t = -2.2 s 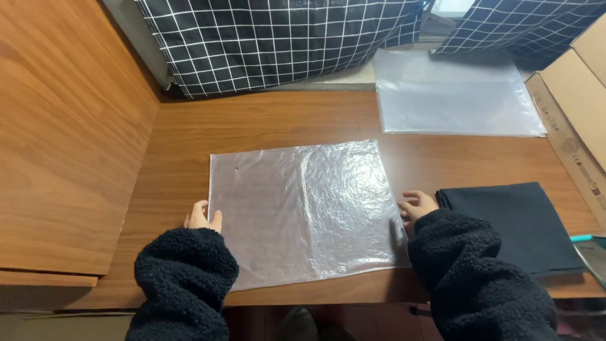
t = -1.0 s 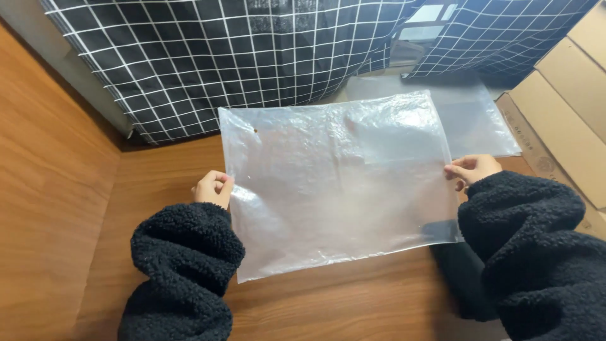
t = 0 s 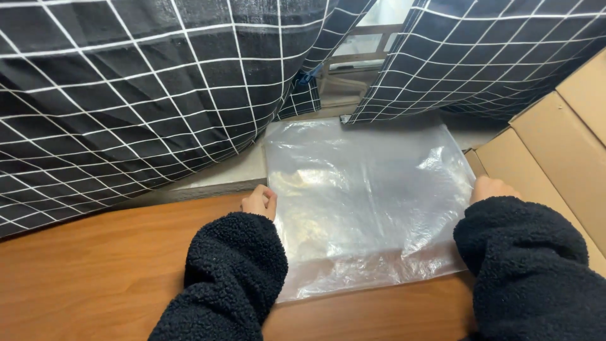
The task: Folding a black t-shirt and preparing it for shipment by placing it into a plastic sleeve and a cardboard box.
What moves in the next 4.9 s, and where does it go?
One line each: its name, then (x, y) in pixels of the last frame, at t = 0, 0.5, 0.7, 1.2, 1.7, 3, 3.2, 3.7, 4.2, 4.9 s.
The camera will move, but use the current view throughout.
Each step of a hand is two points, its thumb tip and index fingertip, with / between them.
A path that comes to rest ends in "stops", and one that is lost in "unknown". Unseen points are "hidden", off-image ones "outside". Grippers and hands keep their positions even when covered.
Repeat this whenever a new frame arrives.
clear plastic sleeve: (369, 201) (364, 182) (362, 180) stops
left hand: (271, 196)/(272, 200) (269, 177)/(270, 182) (271, 176)/(257, 175) (325, 245)/(326, 216) (328, 246)/(319, 211) (298, 225)/(278, 197) (302, 224)/(278, 197) (312, 227)/(278, 196) (314, 227)/(279, 196) (329, 270)/(304, 223)
right hand: (479, 208)/(482, 204) (468, 184)/(467, 173) (456, 168)/(462, 156) (331, 242)/(329, 214) (429, 210)/(435, 189) (295, 165)/(288, 146) (341, 154)/(340, 136) (402, 136)/(407, 124) (374, 185)/(382, 164) (389, 192)/(401, 170)

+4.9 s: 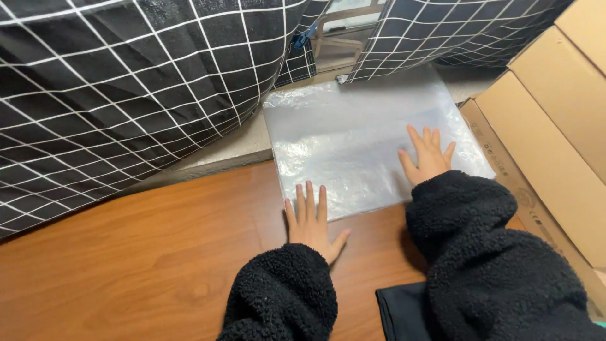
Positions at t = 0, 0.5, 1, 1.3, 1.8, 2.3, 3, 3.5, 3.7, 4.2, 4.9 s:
black printed t-shirt: (405, 314) outside outside outside outside outside outside outside outside outside outside
left hand: (352, 230)/(322, 188) outside/(432, 328) outside outside/(361, 339) outside outside outside outside outside outside outside
right hand: (400, 151)/(410, 127) (460, 298)/(457, 264) outside/(472, 320) outside/(416, 314) outside outside outside outside outside outside/(340, 337) outside

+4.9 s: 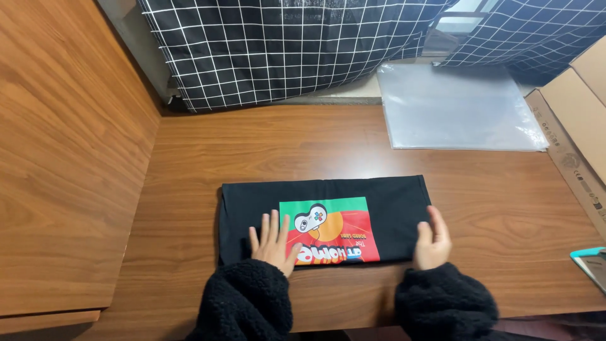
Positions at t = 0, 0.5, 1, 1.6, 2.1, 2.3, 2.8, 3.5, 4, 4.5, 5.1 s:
black printed t-shirt: (328, 221) (329, 218) (329, 218) (329, 218) (329, 218) (329, 218) (329, 218) (328, 216) (328, 216) (332, 251) (326, 219)
left hand: (299, 244)/(286, 216) (319, 246)/(319, 225) (258, 236)/(251, 214) (334, 218)/(333, 201) (298, 201)/(295, 181) (268, 204)/(265, 185) (201, 223)/(200, 218) (234, 240)/(225, 245) (237, 217)/(242, 214) (196, 196)/(229, 205) (249, 176)/(223, 152)
right hand: (424, 224)/(431, 208) (333, 244)/(332, 223) (415, 228)/(419, 211) (337, 211)/(334, 190) (377, 195)/(384, 179) (395, 193)/(404, 179) (465, 215)/(462, 224) (431, 237)/(437, 243) (431, 206)/(421, 208) (486, 163)/(449, 187) (424, 149)/(422, 145)

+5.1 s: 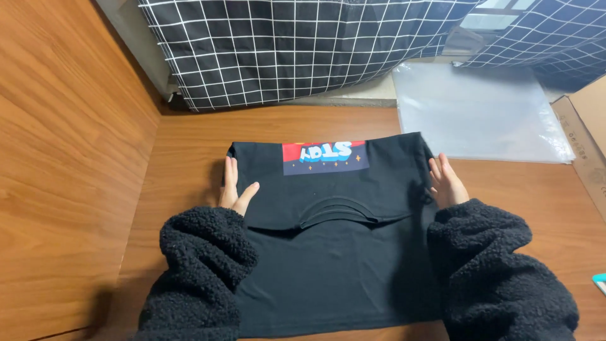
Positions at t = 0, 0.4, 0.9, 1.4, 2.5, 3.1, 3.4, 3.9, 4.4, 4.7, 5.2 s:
black printed t-shirt: (335, 230) (334, 229) (334, 229) (334, 229) (336, 229) (333, 262) (331, 275) (330, 273) stops
left hand: (255, 184)/(226, 157) (305, 276)/(290, 235) (344, 312)/(345, 282) (251, 297)/(234, 272) (268, 256)/(252, 234) (255, 305)/(235, 279) (251, 324)/(231, 295) (202, 277)/(207, 271) (221, 247)/(214, 236) (226, 243)/(226, 228) (231, 208)/(238, 222)
right hand: (445, 161)/(441, 155) (423, 258)/(419, 233) (341, 310)/(338, 281) (431, 291)/(438, 266) (405, 240)/(411, 219) (409, 288)/(416, 262) (411, 313)/(417, 283) (454, 259)/(445, 259) (435, 234)/(445, 224) (426, 229)/(433, 213) (462, 169)/(427, 207)

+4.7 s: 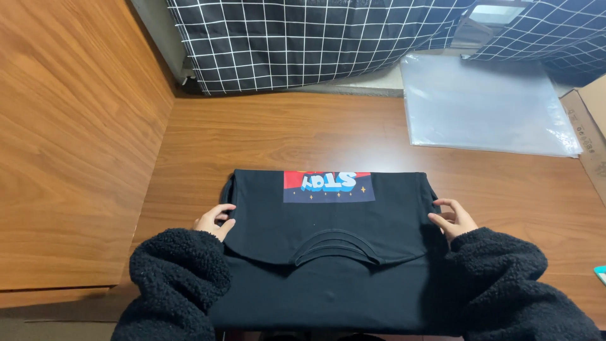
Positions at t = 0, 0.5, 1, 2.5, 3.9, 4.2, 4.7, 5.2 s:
black printed t-shirt: (331, 254) (333, 249) (327, 204) (328, 211) (328, 211) (328, 211) (328, 211) (330, 220)
left hand: (233, 222)/(234, 208) (240, 187)/(245, 201) (271, 189)/(267, 172) (330, 304)/(332, 275) (249, 246)/(231, 224) (321, 283)/(325, 254) (289, 220)/(282, 197) (269, 228)/(254, 205)
right hand: (428, 216)/(435, 202) (464, 157)/(429, 194) (391, 193)/(393, 175) (346, 297)/(347, 269) (430, 250)/(439, 231) (346, 268)/(339, 244) (376, 219)/(378, 199) (402, 222)/(409, 204)

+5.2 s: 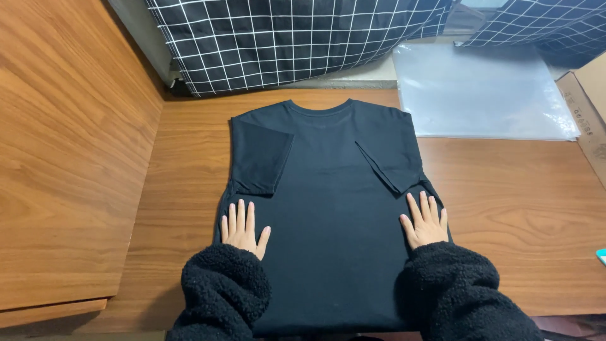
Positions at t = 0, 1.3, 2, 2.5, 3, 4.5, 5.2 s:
black printed t-shirt: (329, 216) (329, 233) stops
left hand: (268, 228)/(252, 205) (238, 235)/(214, 211) (234, 209)/(228, 185) (199, 214)/(175, 197) (242, 203)/(248, 183) (239, 193)/(235, 175) (241, 227)/(236, 205)
right hand: (403, 214)/(408, 196) (408, 233)/(401, 210) (410, 238)/(404, 212) (413, 237)/(405, 211) (414, 241)/(406, 213) (412, 181)/(420, 165) (420, 218)/(425, 195)

